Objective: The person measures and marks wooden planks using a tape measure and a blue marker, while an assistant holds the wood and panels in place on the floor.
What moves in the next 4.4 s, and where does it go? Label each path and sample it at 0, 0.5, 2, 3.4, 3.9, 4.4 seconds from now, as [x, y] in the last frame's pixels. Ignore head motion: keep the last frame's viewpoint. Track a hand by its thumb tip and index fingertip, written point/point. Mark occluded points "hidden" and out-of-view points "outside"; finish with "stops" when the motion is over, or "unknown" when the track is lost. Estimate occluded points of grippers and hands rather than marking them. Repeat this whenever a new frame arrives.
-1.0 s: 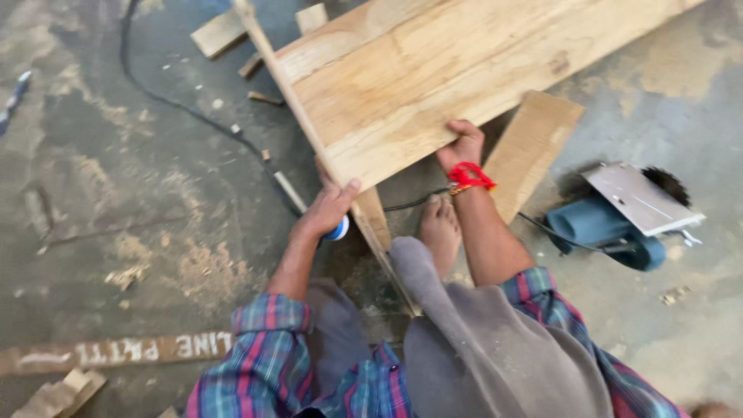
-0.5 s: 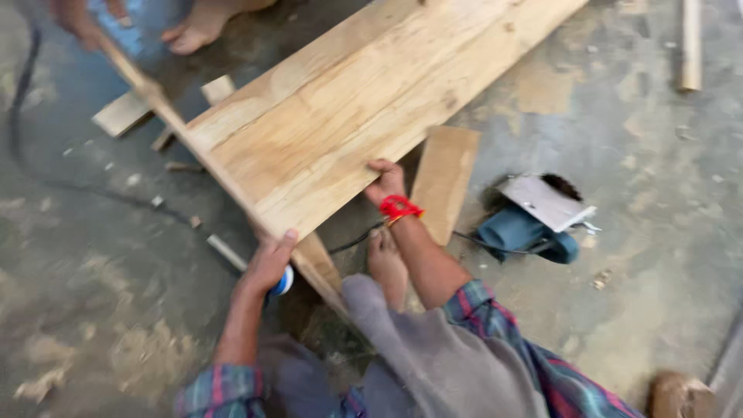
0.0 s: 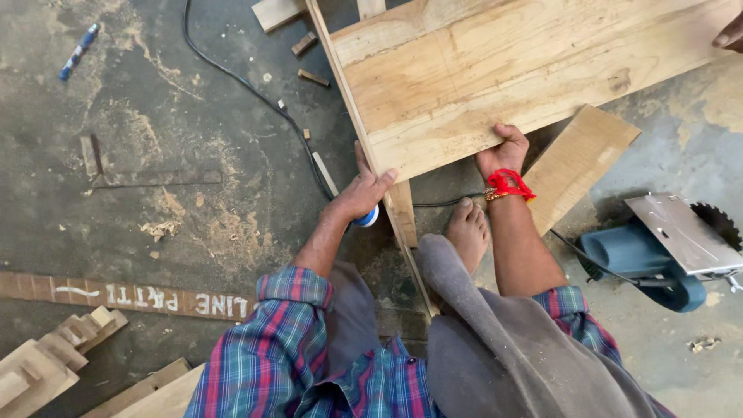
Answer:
blue and white tape measure: [366, 216] [365, 220] [378, 219] [383, 227] [391, 237] [388, 234]
left hand: [393, 171]/[356, 143] [391, 177]/[356, 147] [388, 166]/[352, 147] [386, 173]/[361, 151] [396, 184]/[372, 161] [390, 179]/[368, 155]
right hand: [499, 127]/[493, 104] [497, 132]/[493, 114] [450, 142]/[439, 133] [397, 225]/[406, 196] [409, 233]/[424, 208] [419, 231]/[427, 220]

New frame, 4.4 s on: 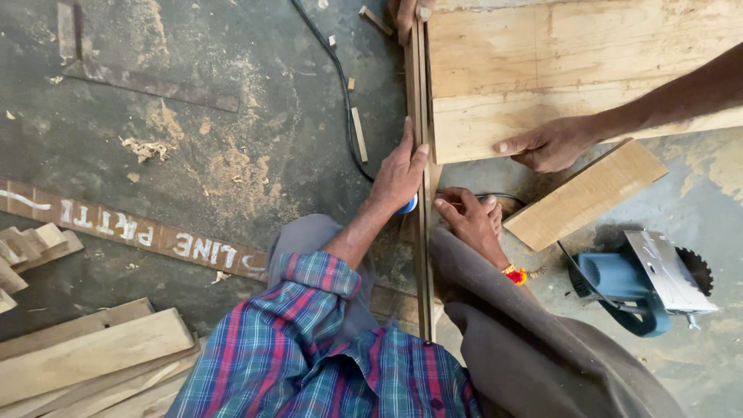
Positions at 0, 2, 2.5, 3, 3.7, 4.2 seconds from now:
blue marker pen: hidden hidden [207, 24] [456, 99] outside outside
blue and white tape measure: [407, 203] hidden [204, 77] [305, 118] [579, 231] outside
right hand: [440, 206]/[444, 197] [487, 262]/[484, 252] [450, 214]/[445, 199] [425, 128]/[400, 142] [688, 205]/[672, 166] outside

